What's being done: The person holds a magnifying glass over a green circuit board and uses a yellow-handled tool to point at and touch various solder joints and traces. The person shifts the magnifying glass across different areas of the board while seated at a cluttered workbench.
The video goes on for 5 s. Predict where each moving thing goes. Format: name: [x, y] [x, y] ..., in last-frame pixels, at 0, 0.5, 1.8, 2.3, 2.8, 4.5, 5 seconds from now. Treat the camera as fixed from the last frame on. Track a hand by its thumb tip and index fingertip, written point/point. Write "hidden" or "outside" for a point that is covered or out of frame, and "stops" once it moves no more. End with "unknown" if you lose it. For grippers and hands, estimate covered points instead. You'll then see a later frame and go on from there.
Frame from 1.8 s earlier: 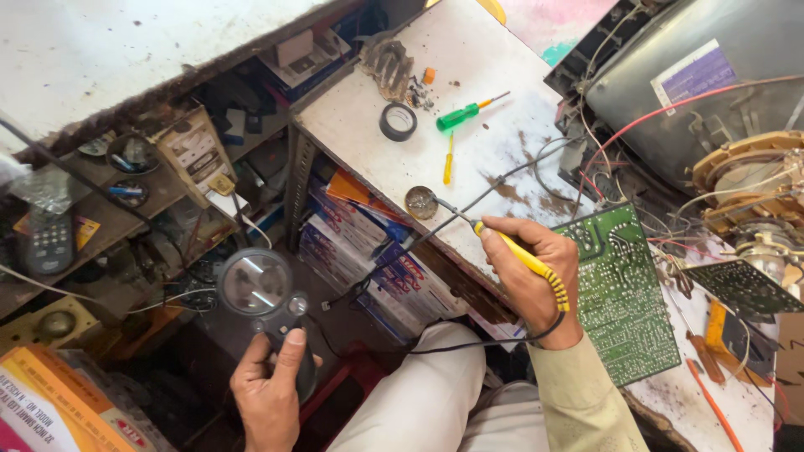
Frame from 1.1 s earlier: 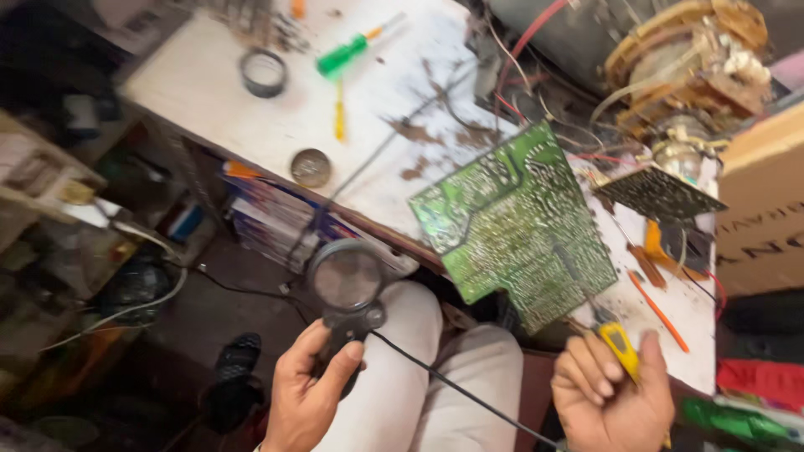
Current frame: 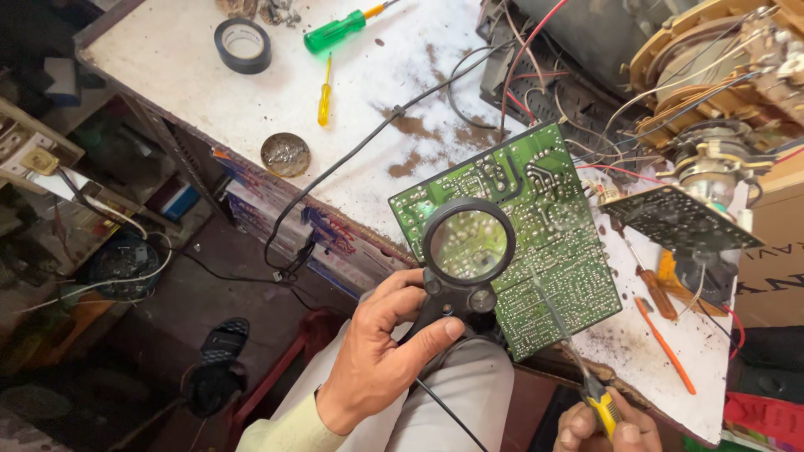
black magnifying glass: [457, 279] [468, 266] [478, 265] [485, 265] [486, 266] [482, 277] [462, 332]
yellow soldering iron: [604, 409] [603, 404] hidden hidden hidden [597, 411] [606, 434]
left hand: [456, 331]/[451, 313] [466, 319]/[459, 299] [475, 315]/[461, 302] [482, 316]/[471, 298] [485, 318]/[473, 298] [479, 328]/[470, 303] [457, 381]/[455, 351]

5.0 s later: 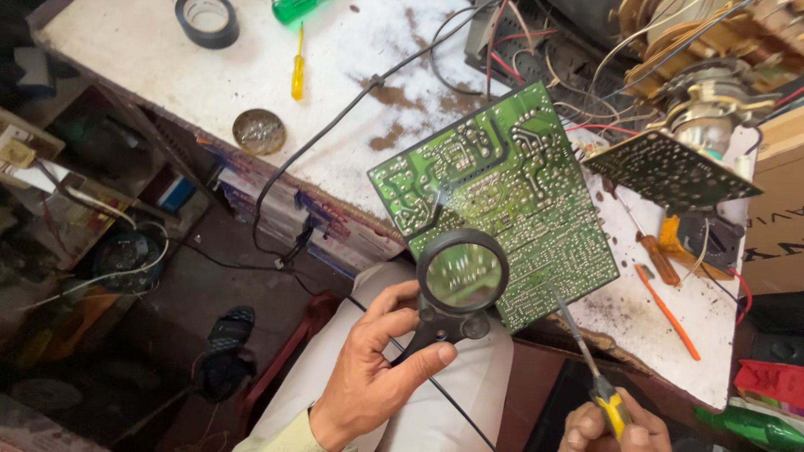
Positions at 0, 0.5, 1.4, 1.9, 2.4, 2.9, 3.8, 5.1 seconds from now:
black magnifying glass: [452, 308] [449, 326] [462, 332] [454, 331] [72, 322] [84, 328] [189, 302] [461, 324]
yellow soldering iron: [611, 407] [589, 405] [562, 390] [537, 378] [169, 141] [123, 3] [123, 3] hidden
small yellow screwdriver: [299, 68] [299, 68] [299, 68] [299, 68] [299, 68] [299, 68] [332, 378] [515, 322]
left hand: [448, 357]/[446, 327] [448, 376]/[447, 342] [455, 383]/[454, 351] [443, 380]/[442, 349] [110, 321]/[118, 309] [114, 303]/[114, 289] [282, 347]/[248, 318] [456, 370]/[451, 341]
right hand: [640, 418]/[593, 425] [614, 418]/[583, 405] [584, 412]/[571, 384] [552, 398]/[546, 368] [140, 139]/[145, 76] [194, 16]/outside [337, 383]/[326, 369] [494, 309]/[509, 294]

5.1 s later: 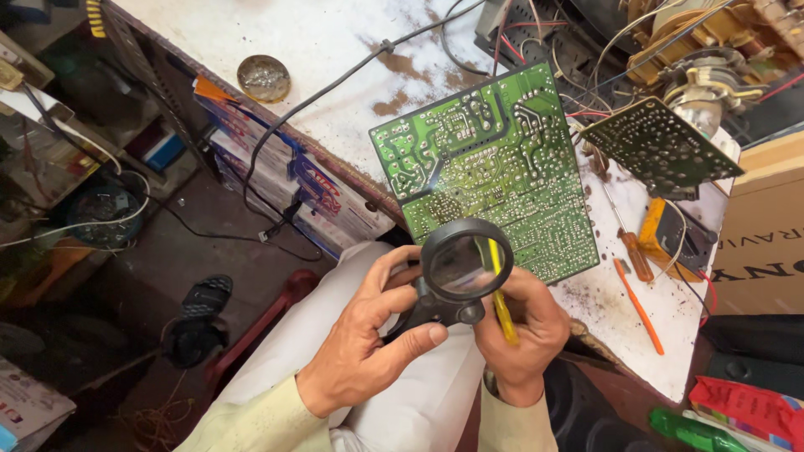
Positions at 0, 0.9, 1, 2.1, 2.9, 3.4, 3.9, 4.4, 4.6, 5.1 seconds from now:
small yellow screwdriver: [500, 301] [458, 273] [457, 274] [460, 276] [470, 274] [470, 274] [474, 275] [472, 280] [467, 274] [458, 266]
right hand: [481, 287]/[497, 274] [445, 273]/[472, 254] [442, 273]/[469, 255] [445, 272]/[471, 255] [452, 269]/[479, 249] [452, 269]/[480, 247] [455, 266]/[481, 245] [454, 266]/[474, 245] [453, 264]/[472, 241] [446, 260]/[471, 234]

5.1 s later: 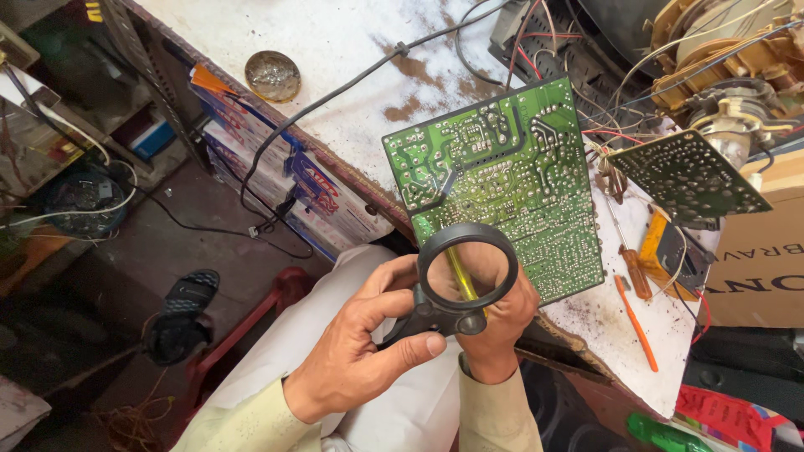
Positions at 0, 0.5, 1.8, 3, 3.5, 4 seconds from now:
small yellow screwdriver: [461, 276] [463, 276] [619, 379] hidden [513, 306] [506, 317]
orange toothbrush: [636, 324] [636, 324] [604, 316] [456, 294] [499, 273] [484, 272]
right hand: [448, 269]/[475, 244] [453, 268]/[482, 242] [598, 338]/[601, 318] [466, 297]/[462, 278] [496, 291]/[503, 283] [484, 302]/[488, 301]

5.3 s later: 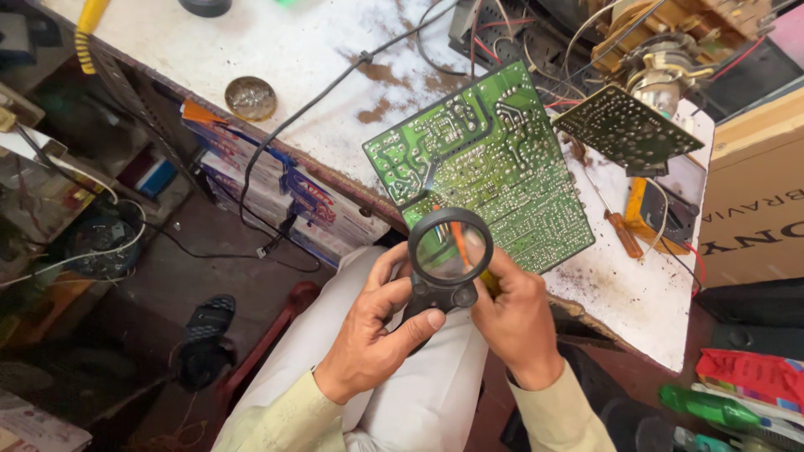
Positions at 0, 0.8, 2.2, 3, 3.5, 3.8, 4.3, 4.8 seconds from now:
black magnifying glass: [442, 282] [441, 289] [462, 306] [423, 310] [333, 301] [338, 300] [481, 306] [491, 310]
small yellow screwdriver: [487, 279] [485, 276] [546, 326] [507, 336] [644, 339] [645, 309] [563, 391] hidden
orange toothbrush: [460, 246] [448, 243] [519, 283] [483, 290] [635, 307] [624, 295] [641, 303] [641, 303]
left hand: [439, 321]/[442, 293] [435, 325]/[443, 292] [456, 341]/[460, 310] [415, 343]/[427, 312] [331, 331]/[341, 313] [338, 331]/[349, 317] [478, 340]/[468, 318] [490, 347]/[479, 327]
right hand: [464, 269]/[463, 249] [460, 267]/[457, 245] [520, 311]/[525, 295] [487, 320]/[491, 307] [630, 321]/[639, 316] [633, 302]/[644, 297] [594, 379]/[563, 371] [429, 364]/[414, 344]

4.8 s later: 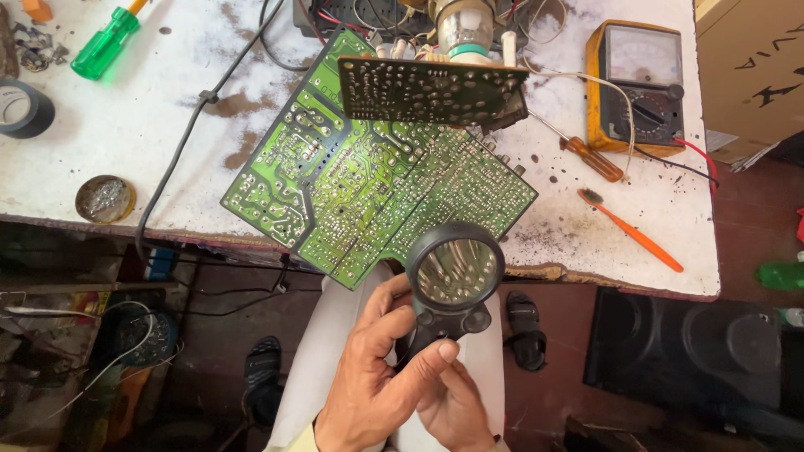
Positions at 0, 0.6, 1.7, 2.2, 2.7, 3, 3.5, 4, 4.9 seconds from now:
black magnifying glass: [447, 308] [453, 315] [464, 308] [469, 304] [475, 302] [478, 302] [479, 303] [478, 303] [395, 255]
small yellow screwdriver: hidden hidden hidden [544, 277] [523, 254] [523, 251] [516, 247] [520, 250] hidden
left hand: [452, 354]/[442, 329] [456, 360]/[451, 327] [464, 354]/[458, 314] [472, 350]/[463, 318] [475, 350]/[470, 307] [475, 351]/[470, 310] [475, 351]/[468, 310] [476, 352]/[467, 313] [396, 308]/[374, 273]
right hand: [444, 356]/[424, 339] [418, 350]/[401, 336] [428, 348]/[417, 339] [513, 257]/[527, 256] [471, 242]/[493, 217] [469, 236]/[494, 214] [464, 242]/[487, 216] [467, 238]/[490, 220] unknown

